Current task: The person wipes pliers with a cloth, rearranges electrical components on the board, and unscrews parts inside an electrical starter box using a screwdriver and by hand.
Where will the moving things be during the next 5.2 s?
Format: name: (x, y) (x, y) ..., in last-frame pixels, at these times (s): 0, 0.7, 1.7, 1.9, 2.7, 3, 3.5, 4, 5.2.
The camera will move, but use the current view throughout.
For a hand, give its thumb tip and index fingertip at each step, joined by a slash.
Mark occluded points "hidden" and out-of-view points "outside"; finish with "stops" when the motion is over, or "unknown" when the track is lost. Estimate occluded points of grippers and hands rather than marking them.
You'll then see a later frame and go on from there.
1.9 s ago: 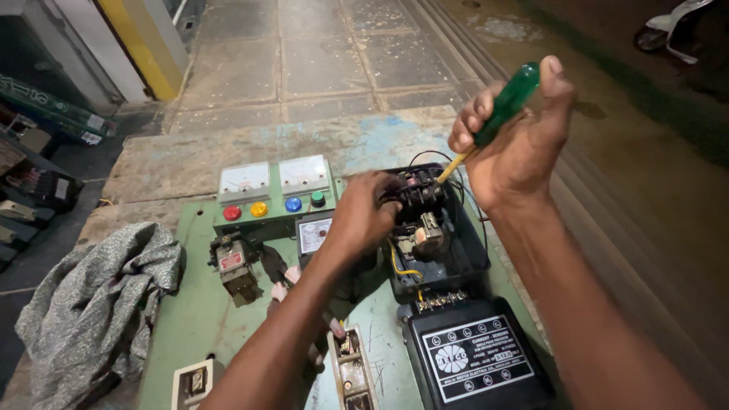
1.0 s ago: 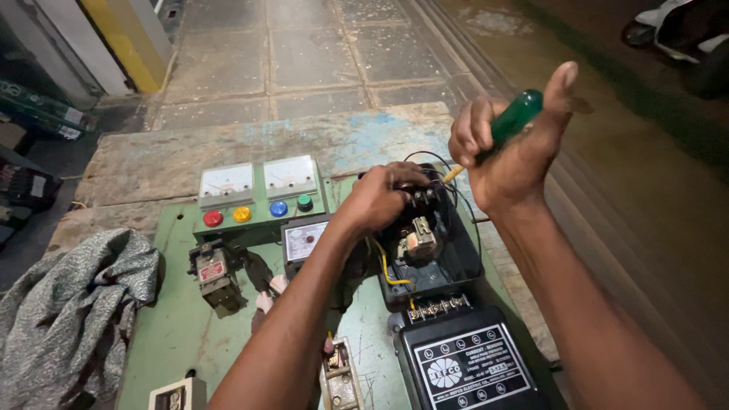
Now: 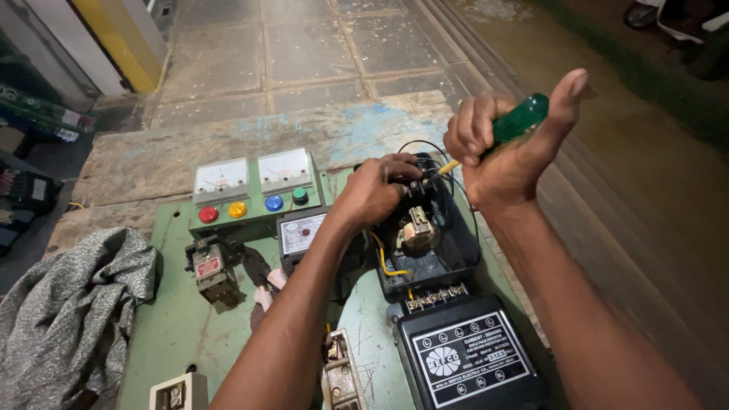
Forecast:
green-handled screwdriver with yellow shaft: (481, 148) (479, 162) (482, 163) (479, 163) (479, 164) (486, 163) (493, 160) (505, 158) (479, 183)
left hand: (402, 193)/(419, 175) (410, 193)/(422, 172) (426, 191)/(432, 180) (429, 190)/(433, 182) (412, 183)/(418, 172) (406, 183)/(416, 171) (403, 178)/(413, 168) (403, 175)/(412, 174) (406, 180)/(418, 176)
right hand: (590, 99)/(499, 157) (578, 118)/(488, 176) (547, 116)/(486, 174) (528, 114)/(490, 163) (526, 105)/(509, 164) (554, 110)/(520, 161) (584, 97)/(531, 153) (611, 96)/(553, 151) (453, 188)/(462, 178)

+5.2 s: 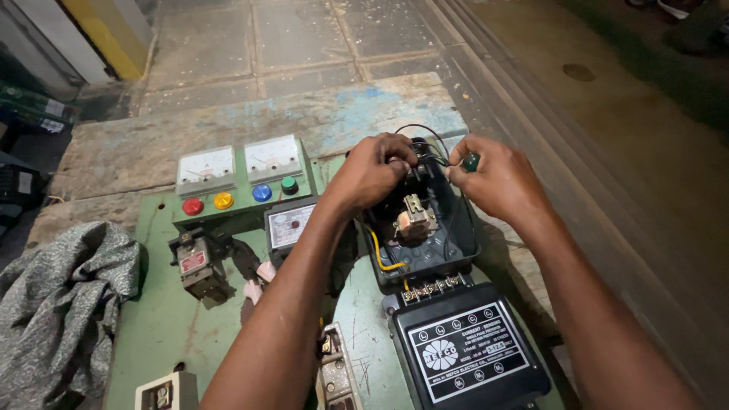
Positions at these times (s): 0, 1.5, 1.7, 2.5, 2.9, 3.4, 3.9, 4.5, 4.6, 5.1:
green-handled screwdriver with yellow shaft: (476, 167) (468, 173) (467, 174) (458, 165) (458, 160) (458, 157) (478, 128) (486, 142) (493, 136) (485, 127)
thin black wire: (449, 165) (438, 159) (439, 162) (428, 157) (426, 155) (426, 153) (447, 163) stops
left hand: (400, 166)/(413, 161) (399, 171)/(410, 164) (397, 170)/(411, 166) (399, 170)/(412, 163) (401, 170)/(411, 158) (402, 173)/(417, 159) (409, 175)/(431, 154) (418, 182)/(438, 168) (419, 180)/(440, 166) (401, 175)/(425, 158)
right hand: (449, 173)/(458, 163) (445, 164)/(440, 147) (440, 175)/(441, 150) (429, 159)/(432, 151) (432, 157)/(435, 152) (431, 157)/(434, 149) (426, 110)/(445, 137) (529, 24)/(502, 87) (543, 23)/(517, 82) (558, 41)/(516, 90)

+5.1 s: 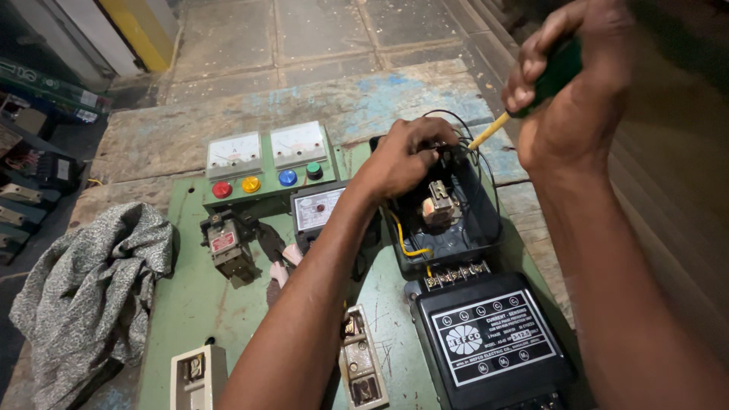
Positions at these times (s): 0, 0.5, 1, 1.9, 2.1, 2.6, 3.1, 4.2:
green-handled screwdriver with yellow shaft: (519, 107) (516, 106) (516, 109) (514, 116) (513, 114) (511, 105) (509, 106) (499, 137)
right hand: (604, 14)/(554, 68) (615, 22)/(554, 75) (618, 32)/(552, 78) (621, 52)/(548, 93) (614, 45)/(549, 88) (610, 32)/(549, 79) (609, 41)/(544, 87) (568, 82)/(528, 130)

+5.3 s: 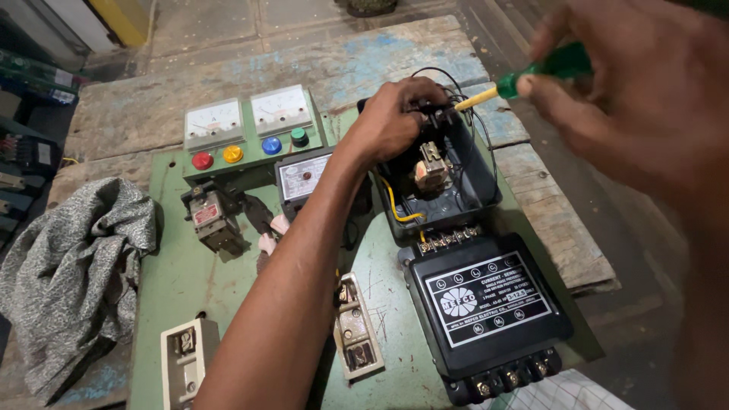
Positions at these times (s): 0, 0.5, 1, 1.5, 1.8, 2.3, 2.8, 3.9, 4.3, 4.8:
green-handled screwdriver with yellow shaft: (511, 87) (569, 83) (475, 86) (485, 87) (480, 97) (479, 101) (487, 84) (527, 122) (502, 96) (513, 112)
thin black wire: (473, 113) (473, 113) (450, 98) (456, 92) (449, 103) (450, 103) (452, 92) (478, 97) (463, 93) (464, 96)
left hand: (421, 119)/(442, 100) (419, 119)/(439, 99) (421, 121)/(431, 103) (419, 121)/(432, 102) (437, 121)/(435, 115) (423, 129)/(418, 131) (422, 133)/(411, 134) (421, 129)/(414, 129) (423, 123)/(416, 124) (417, 133)/(415, 131)
right hand: (526, 81)/(548, 49) (514, 42)/(517, 34) (454, 100)/(462, 88) (460, 93)/(463, 89) (450, 102)/(453, 96) (452, 115)/(452, 93) (452, 96)/(455, 87) (480, 108)/(480, 109) (462, 95)/(461, 97) (471, 98)/(466, 92)

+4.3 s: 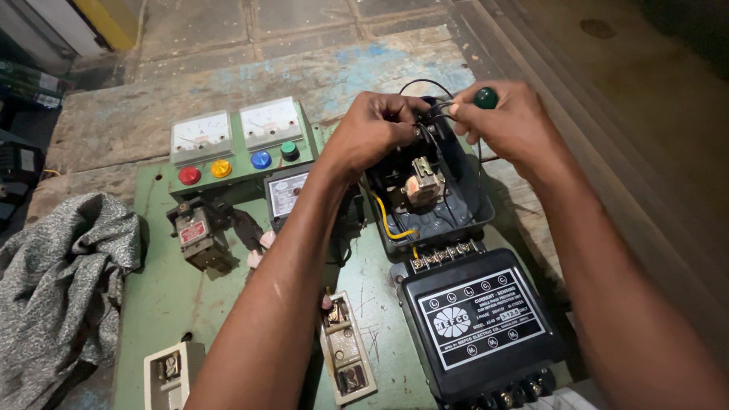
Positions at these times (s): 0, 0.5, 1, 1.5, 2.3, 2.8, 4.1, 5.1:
green-handled screwdriver with yellow shaft: (493, 110) (505, 127) (483, 114) (480, 109) (503, 136) (518, 144) (491, 118) (481, 132)
thin black wire: (453, 107) (455, 110) (447, 111) (442, 107) (463, 126) (467, 111) (448, 110) (442, 122)
left hand: (414, 138)/(407, 139) (408, 148)/(406, 146) (408, 154)/(412, 151) (408, 158)/(417, 151) (411, 146)/(410, 143) (399, 115)/(398, 121) (394, 129)/(400, 126) (408, 147)/(424, 116)
right hand: (453, 109)/(452, 111) (462, 112)/(457, 106) (446, 123)/(453, 118) (444, 113)/(451, 109) (465, 142)/(468, 139) (471, 120)/(470, 117) (454, 119)/(459, 112) (445, 140)/(443, 121)

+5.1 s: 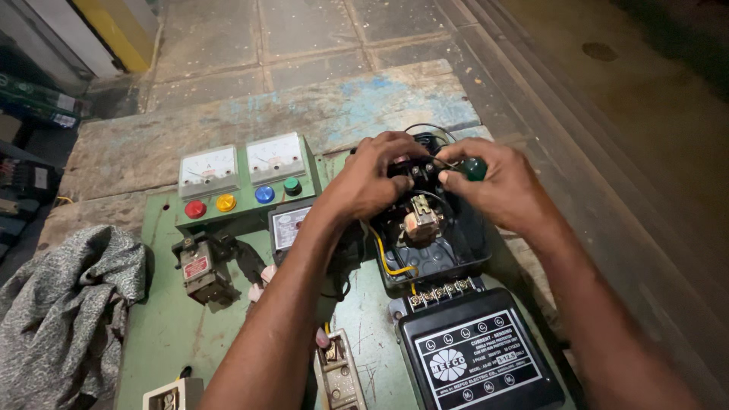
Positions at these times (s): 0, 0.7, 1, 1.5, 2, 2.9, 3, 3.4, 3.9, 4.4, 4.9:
green-handled screwdriver with yellow shaft: (478, 172) (476, 150) (474, 158) (478, 175) (480, 176) (481, 175) (481, 174) (483, 159) (506, 62) (469, 69) (467, 67)
thin black wire: (440, 162) (437, 145) (436, 153) (434, 166) (441, 168) (442, 159) (442, 158) (445, 157) (461, 162) stops
left hand: (407, 185)/(422, 154) (404, 183)/(418, 152) (405, 182)/(420, 156) (413, 193)/(418, 156) (411, 191)/(412, 154) (409, 191)/(412, 155) (407, 191)/(410, 156) (407, 192)/(414, 141) (408, 194)/(420, 137) (407, 194)/(421, 142) (407, 193)/(421, 145)
right hand: (443, 179)/(440, 161) (437, 150)/(442, 131) (442, 158)/(439, 143) (443, 173)/(441, 159) (444, 176)/(448, 167) (446, 167)/(449, 155) (447, 166)/(450, 154) (447, 163)/(451, 154) outside/(542, 17) outside/(496, 22) outside/(492, 13)

